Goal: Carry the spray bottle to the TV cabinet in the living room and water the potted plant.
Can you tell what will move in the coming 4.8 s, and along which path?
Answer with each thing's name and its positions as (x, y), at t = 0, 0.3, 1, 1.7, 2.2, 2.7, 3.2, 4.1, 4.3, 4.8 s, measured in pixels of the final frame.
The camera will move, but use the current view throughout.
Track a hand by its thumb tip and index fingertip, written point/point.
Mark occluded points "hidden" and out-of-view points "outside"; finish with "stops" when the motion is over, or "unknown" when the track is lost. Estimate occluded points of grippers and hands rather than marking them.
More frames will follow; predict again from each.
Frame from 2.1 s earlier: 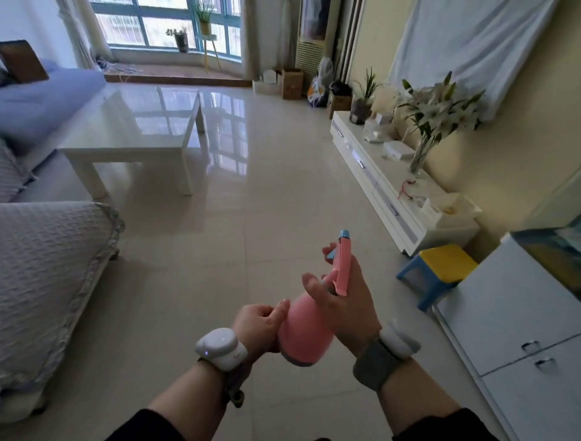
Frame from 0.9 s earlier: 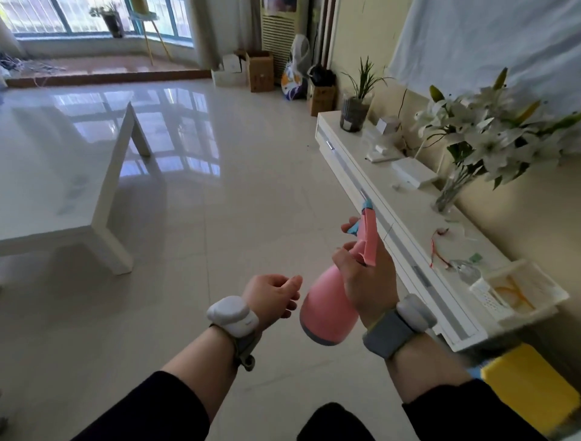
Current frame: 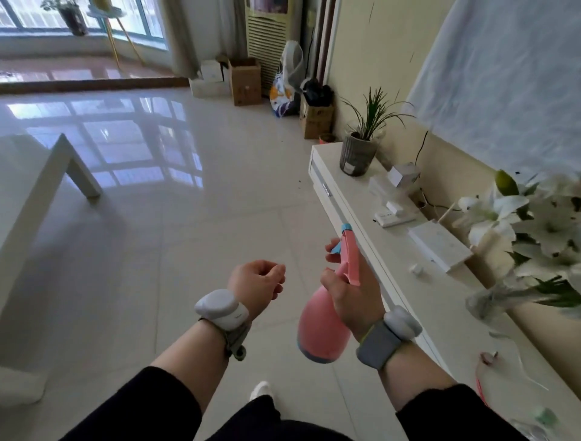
pink spray bottle: (328, 315) (330, 212) (354, 126) (358, 111) (364, 121) (360, 123) (357, 129) (359, 124) stops
left hand: (280, 265)/(284, 270) (300, 186)/(304, 192) (334, 108)/(336, 111) (350, 92)/(350, 95) (361, 96)/(361, 97) (360, 103)/(360, 104) (358, 106)/(357, 107) (361, 113)/(359, 116) stops
right hand: (326, 273)/(328, 244) (328, 183)/(335, 159) (356, 109)/(359, 101) (364, 94)/(367, 101) (367, 109)/(367, 113) (367, 112)/(365, 119) (366, 122)/(366, 123) (368, 121)/(370, 116) (369, 119)/(373, 114) (370, 119)/(375, 112)

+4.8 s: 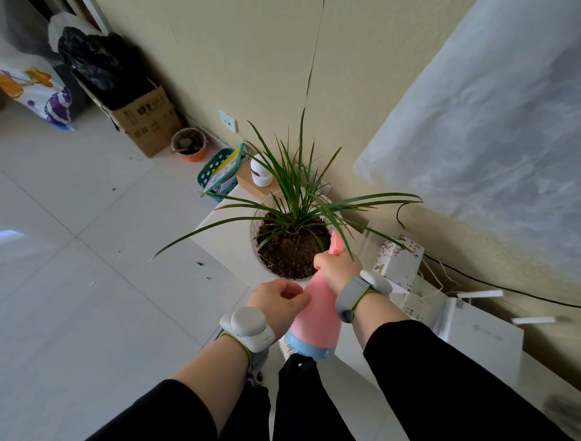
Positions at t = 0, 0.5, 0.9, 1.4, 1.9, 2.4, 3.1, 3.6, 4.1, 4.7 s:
pink spray bottle: (319, 311) (317, 302) (313, 300) (302, 300) (292, 306) (293, 310) (304, 325) (311, 325) (308, 325) (307, 321)
left hand: (308, 290)/(305, 289) (304, 286)/(301, 284) (298, 284)/(296, 283) (285, 286)/(285, 289) (273, 290)/(273, 294) (275, 293)/(275, 298) (291, 304)/(290, 309) (301, 303)/(298, 300) (297, 304)/(294, 302) (297, 298)/(295, 297)
right hand: (323, 266)/(335, 262) (312, 260)/(324, 257) (306, 258)/(310, 254) (293, 258)/(301, 256) (281, 262)/(286, 262) (284, 266)/(289, 266) (304, 283)/(311, 282) (319, 284)/(324, 284) (315, 285)/(320, 285) (316, 278)/(321, 278)

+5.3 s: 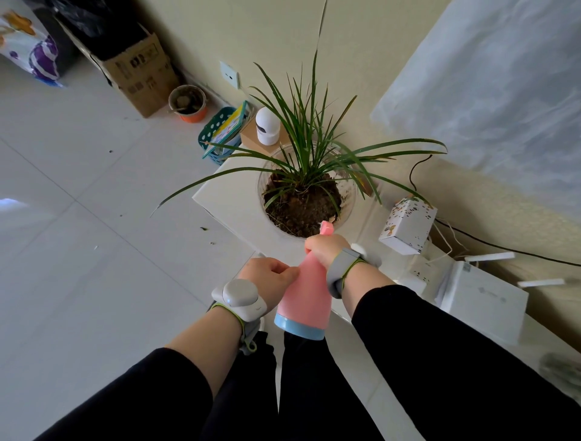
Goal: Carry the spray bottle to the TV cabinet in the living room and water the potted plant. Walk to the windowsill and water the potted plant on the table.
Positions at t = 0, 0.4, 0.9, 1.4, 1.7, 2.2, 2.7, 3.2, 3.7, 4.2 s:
pink spray bottle: (309, 293) (305, 292) (299, 282) (305, 266) (315, 267) (325, 273) (327, 276) (252, 269) outside outside
left hand: (296, 265)/(294, 275) (287, 266)/(285, 286) (279, 260)/(279, 279) (288, 248)/(292, 253) (299, 249)/(302, 252) (311, 253)/(313, 255) (309, 254)/(314, 262) (219, 274)/(231, 295) outside outside
right hand: (312, 253)/(313, 253) (293, 252)/(295, 251) (285, 246)/(292, 243) (296, 227)/(302, 224) (310, 228)/(316, 225) (324, 233)/(329, 233) (321, 237)/(328, 232) (220, 216)/(224, 203) outside unknown

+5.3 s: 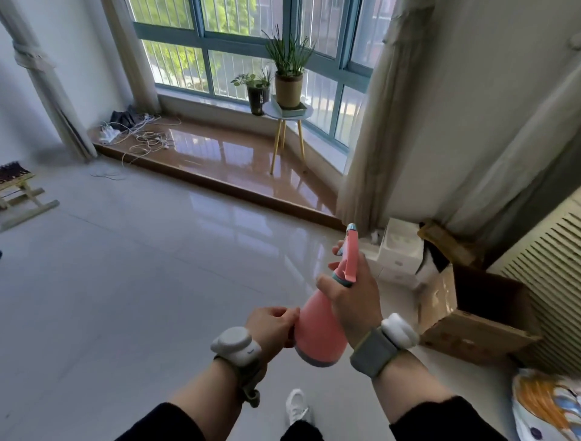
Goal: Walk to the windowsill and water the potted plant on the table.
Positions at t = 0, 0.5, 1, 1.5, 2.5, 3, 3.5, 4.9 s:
pink spray bottle: (324, 318) (296, 173) (281, 120) (282, 86) (289, 76) (294, 77) (292, 79) (282, 78)
left hand: (297, 309)/(300, 326) (278, 179)/(283, 182) (273, 123)/(275, 125) (274, 91)/(276, 92) (286, 69)/(285, 76) (292, 71)/(290, 77) (290, 73)/(288, 79) (280, 73)/(278, 78)
right hand: (321, 279)/(336, 244) (290, 152)/(295, 136) (278, 106)/(283, 99) (278, 76)/(280, 69) (288, 67)/(289, 68) (293, 69)/(294, 69) (291, 72)/(291, 72) (278, 71)/(278, 70)

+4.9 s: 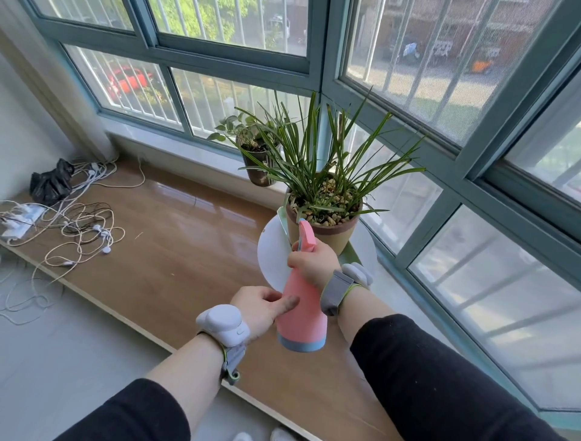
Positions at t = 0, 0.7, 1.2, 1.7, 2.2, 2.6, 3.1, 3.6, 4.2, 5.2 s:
pink spray bottle: (303, 301) (321, 306) (337, 305) (345, 301) (341, 292) (341, 288) (339, 286) (316, 296) (204, 288) (195, 149)
left hand: (297, 294)/(290, 296) (316, 299)/(310, 298) (333, 297)/(325, 296) (340, 294)/(334, 292) (337, 287)/(328, 283) (337, 283)/(329, 278) (335, 281)/(326, 273) (306, 290)/(304, 286) (191, 275)/(200, 271) (185, 135)/(180, 165)
right hand: (291, 260)/(292, 252) (316, 264)/(318, 261) (332, 265)/(333, 261) (339, 261)/(345, 257) (335, 253)/(339, 248) (338, 249)/(339, 243) (340, 248)/(341, 244) (318, 254)/(318, 248) (215, 246)/(227, 238) (208, 123)/(220, 124)

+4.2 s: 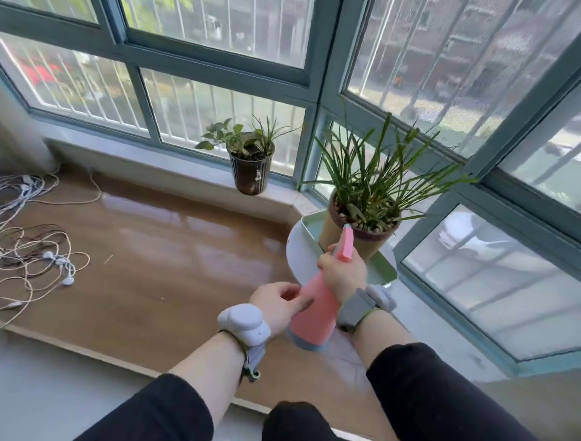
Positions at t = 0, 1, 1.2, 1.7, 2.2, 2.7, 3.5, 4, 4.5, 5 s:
pink spray bottle: (320, 305) (257, 164) (258, 147) (256, 123) (278, 121) (294, 125) (297, 129) (296, 131) (290, 131) (285, 137)
left hand: (312, 294)/(305, 288) (245, 149)/(235, 181) (248, 135)/(232, 164) (255, 112)/(241, 138) (287, 115)/(264, 125) (301, 121)/(293, 133) (303, 111)/(291, 133) (301, 118)/(288, 132) (296, 114)/(282, 131) (291, 123)/(278, 135)
right hand: (321, 261)/(325, 253) (267, 137)/(279, 138) (263, 107)/(283, 117) (273, 102)/(286, 103) (300, 101)/(314, 110) (320, 112)/(325, 118) (327, 132)/(322, 138) (323, 135)/(323, 139) (316, 140)/(319, 145) (310, 145)/(313, 150)

